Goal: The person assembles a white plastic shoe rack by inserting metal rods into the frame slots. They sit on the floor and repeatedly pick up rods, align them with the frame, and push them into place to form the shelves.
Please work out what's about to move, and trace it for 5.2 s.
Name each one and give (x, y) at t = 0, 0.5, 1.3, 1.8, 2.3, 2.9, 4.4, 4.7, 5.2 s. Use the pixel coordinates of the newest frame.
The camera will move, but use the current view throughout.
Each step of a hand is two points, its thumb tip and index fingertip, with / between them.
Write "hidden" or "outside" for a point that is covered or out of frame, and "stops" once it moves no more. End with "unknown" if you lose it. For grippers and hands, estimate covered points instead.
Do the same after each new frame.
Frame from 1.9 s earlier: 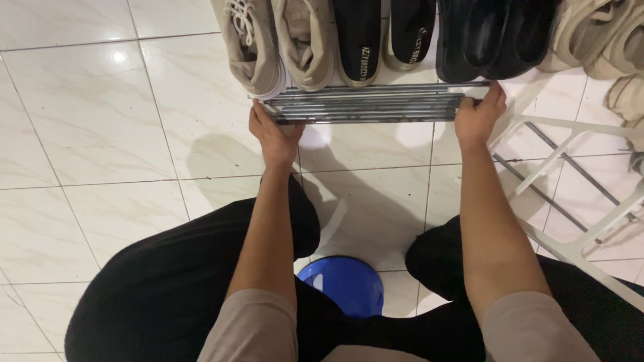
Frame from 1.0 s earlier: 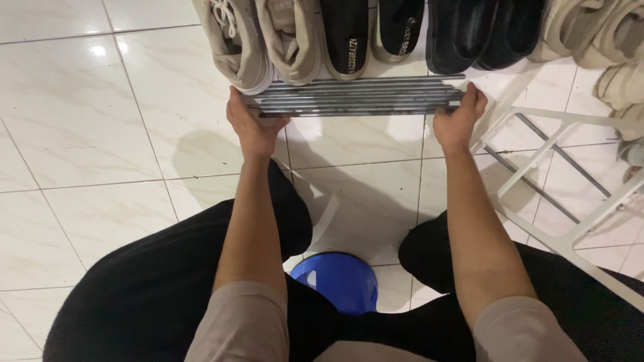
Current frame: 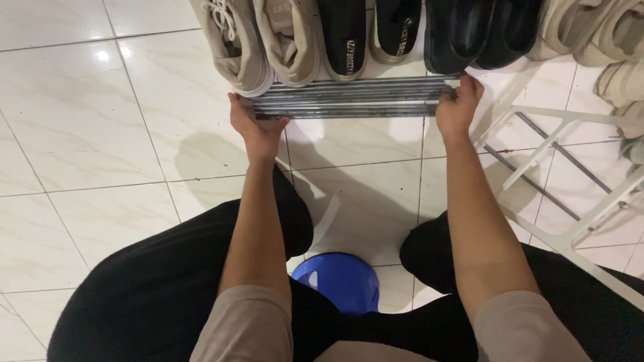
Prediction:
bundle of metal rods: (352, 98) (354, 98) (380, 112) stops
white shoe rack frame with metal rods: (558, 179) (558, 179) (556, 165) (549, 174) (545, 187) (552, 200) (627, 240) (641, 250) outside
left hand: (289, 122)/(231, 97) (282, 117)/(243, 101) (436, 164)/(443, 135) (450, 174)/(448, 146) (466, 143)/(456, 140) (481, 144)/(462, 150) (591, 171)/(537, 177) (599, 161)/(542, 175) outside/(574, 228)
right hand: (448, 94)/(462, 72) (438, 111)/(459, 86) (490, 208)/(490, 200) (463, 197)/(473, 177) (455, 186)/(454, 181) (445, 181)/(451, 172) (505, 197)/(510, 199) (517, 202)/(519, 204) (508, 219)/(515, 228)

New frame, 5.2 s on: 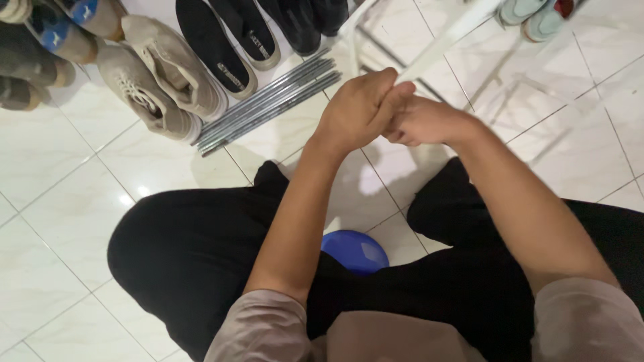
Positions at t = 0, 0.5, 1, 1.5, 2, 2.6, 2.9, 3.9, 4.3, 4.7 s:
white shoe rack frame with metal rods: (473, 85) (450, 86) (466, 84) (482, 87) (453, 83) (470, 90) (467, 85) (430, 81) (410, 86) (391, 90)
left hand: (411, 84)/(384, 101) (360, 59)/(357, 83) (377, 46)/(372, 78) (419, 77)/(397, 99) (342, 61)/(345, 90) (339, 54)/(346, 87) (366, 68)/(361, 90) (314, 86)/(313, 99) (297, 90)/(298, 99) (292, 91)/(273, 78)
right hand: (380, 127)/(392, 131) (361, 115)/(361, 113) (377, 106)/(381, 106) (389, 127)/(400, 136) (349, 121)/(353, 116) (361, 111)/(369, 120) (362, 123)/(372, 127) (407, 103)/(415, 92) (492, 112)/(549, 93) (473, 117)/(470, 122)

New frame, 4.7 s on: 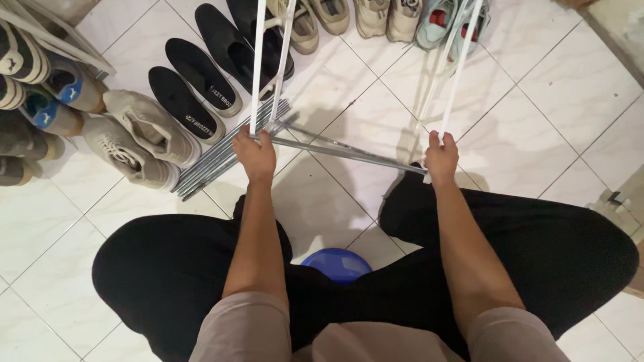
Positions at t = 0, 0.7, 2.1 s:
white shoe rack frame with metal rods: (352, 121) (331, 118) (308, 130)
left hand: (264, 133)/(246, 125) (339, 148)/(337, 130) (399, 159)/(392, 152)
right hand: (433, 134)/(432, 139) (449, 103)/(441, 114) (427, 113)/(422, 129)

